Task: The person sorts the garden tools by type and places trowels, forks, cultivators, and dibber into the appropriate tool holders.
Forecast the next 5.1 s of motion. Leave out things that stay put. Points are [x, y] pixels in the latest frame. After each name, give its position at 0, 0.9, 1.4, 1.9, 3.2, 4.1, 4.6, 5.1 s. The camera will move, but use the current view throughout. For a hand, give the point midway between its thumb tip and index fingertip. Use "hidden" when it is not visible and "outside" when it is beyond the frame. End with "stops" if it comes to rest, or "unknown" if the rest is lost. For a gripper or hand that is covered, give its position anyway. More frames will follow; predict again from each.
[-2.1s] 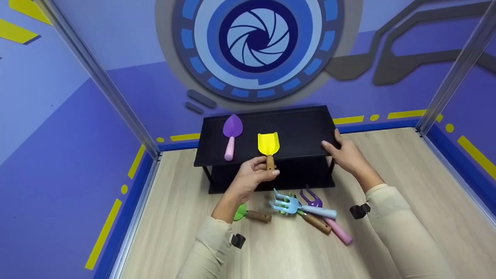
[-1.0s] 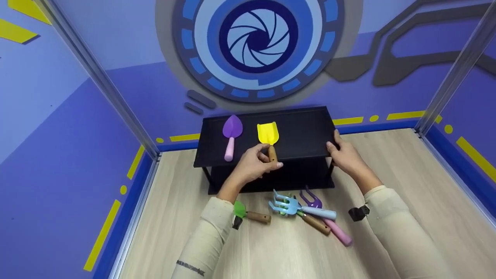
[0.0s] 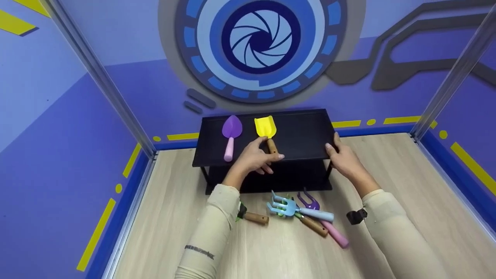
left hand: [278, 149] [278, 147] [278, 147] [278, 146] [267, 158] [252, 230] [254, 222] [256, 218]

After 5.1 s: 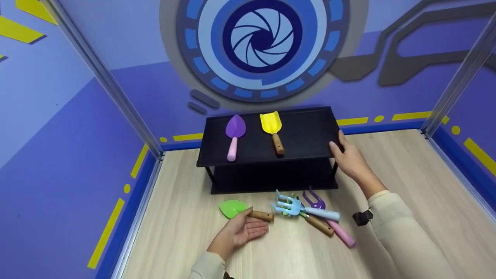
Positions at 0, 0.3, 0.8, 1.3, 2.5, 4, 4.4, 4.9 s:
green trowel with wooden handle: [243, 211] [244, 211] [245, 213] [244, 211] [243, 207] [272, 208] [282, 208] [295, 203]
left hand: [260, 217] [263, 218] [262, 220] [263, 220] [263, 216] [285, 224] [293, 226] [302, 222]

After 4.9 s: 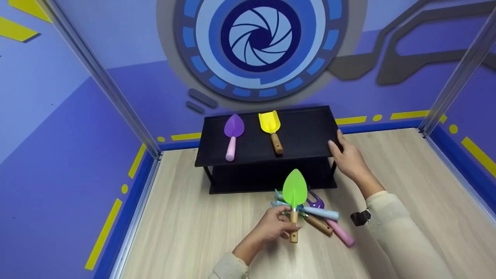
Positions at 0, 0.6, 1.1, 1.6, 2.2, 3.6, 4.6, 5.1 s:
green trowel with wooden handle: [295, 204] [300, 194] [306, 180] [307, 168] [309, 156] [313, 142] [313, 132] [314, 132]
left hand: [301, 222] [306, 212] [313, 199] [316, 186] [318, 170] [322, 163] [324, 157] [323, 158]

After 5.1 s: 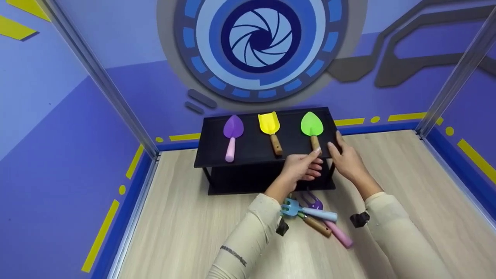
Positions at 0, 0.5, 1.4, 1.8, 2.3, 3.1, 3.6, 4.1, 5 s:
left hand: [322, 159] [321, 173] [250, 192] [226, 187] [196, 169] [204, 157] stops
right hand: [335, 139] [340, 139] [350, 169] [351, 179] [350, 180] [347, 183] [335, 188] [318, 193] [319, 209]

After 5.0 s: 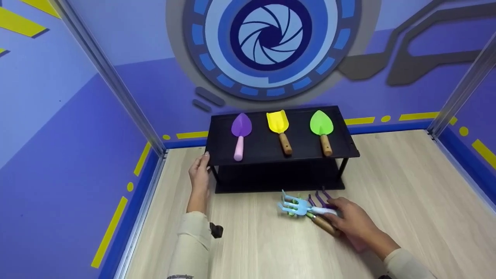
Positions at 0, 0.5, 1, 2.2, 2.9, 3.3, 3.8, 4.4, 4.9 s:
light blue garden fork: [312, 209] [313, 208] [311, 208] [304, 208] [302, 206] [302, 206] [299, 195] [278, 191] [262, 191]
right hand: [327, 209] [343, 216] [342, 223] [328, 216] [325, 216] [328, 216] [325, 209] [301, 205] [279, 207]

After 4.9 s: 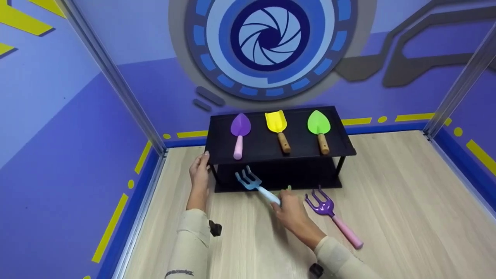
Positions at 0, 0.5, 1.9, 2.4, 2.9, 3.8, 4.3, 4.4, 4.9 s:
light blue garden fork: [260, 188] [258, 187] [245, 187] [246, 184] [245, 182] [245, 183] [245, 182] stops
right hand: [277, 205] [270, 202] [250, 208] [251, 205] [251, 205] [249, 209] [250, 208] stops

